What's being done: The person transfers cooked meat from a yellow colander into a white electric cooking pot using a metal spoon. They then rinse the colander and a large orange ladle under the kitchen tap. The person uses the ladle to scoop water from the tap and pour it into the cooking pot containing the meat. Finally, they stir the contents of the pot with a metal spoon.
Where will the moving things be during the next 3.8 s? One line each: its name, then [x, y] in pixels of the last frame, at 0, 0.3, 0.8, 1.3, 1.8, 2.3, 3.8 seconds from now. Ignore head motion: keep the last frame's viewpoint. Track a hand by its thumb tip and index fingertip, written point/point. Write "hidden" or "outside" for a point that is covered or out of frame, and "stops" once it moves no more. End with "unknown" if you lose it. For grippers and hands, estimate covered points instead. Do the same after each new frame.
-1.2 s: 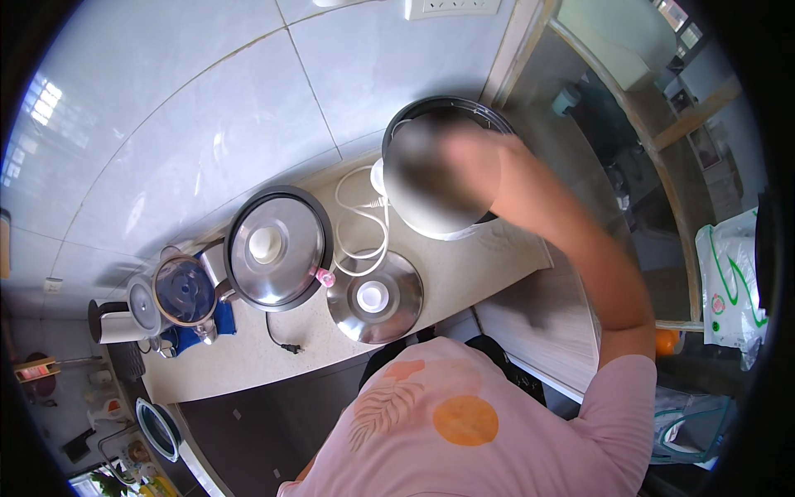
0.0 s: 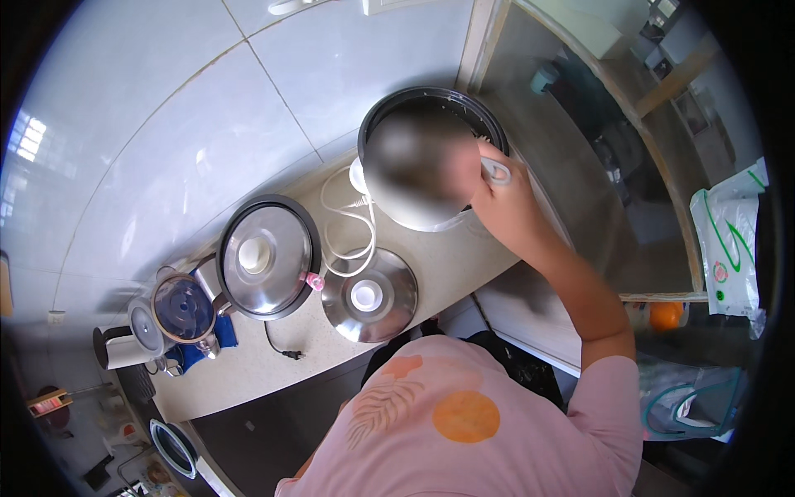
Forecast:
metal spoon: [489, 170] [470, 130] [437, 143] [421, 150] [449, 112] [459, 116] [471, 129]
right hand: [463, 162]/[459, 159] [433, 138]/[433, 138] [470, 152]/[468, 149] [448, 173]/[443, 164] [483, 173]/[466, 160] [496, 177]/[483, 169] [498, 154]/[496, 150]

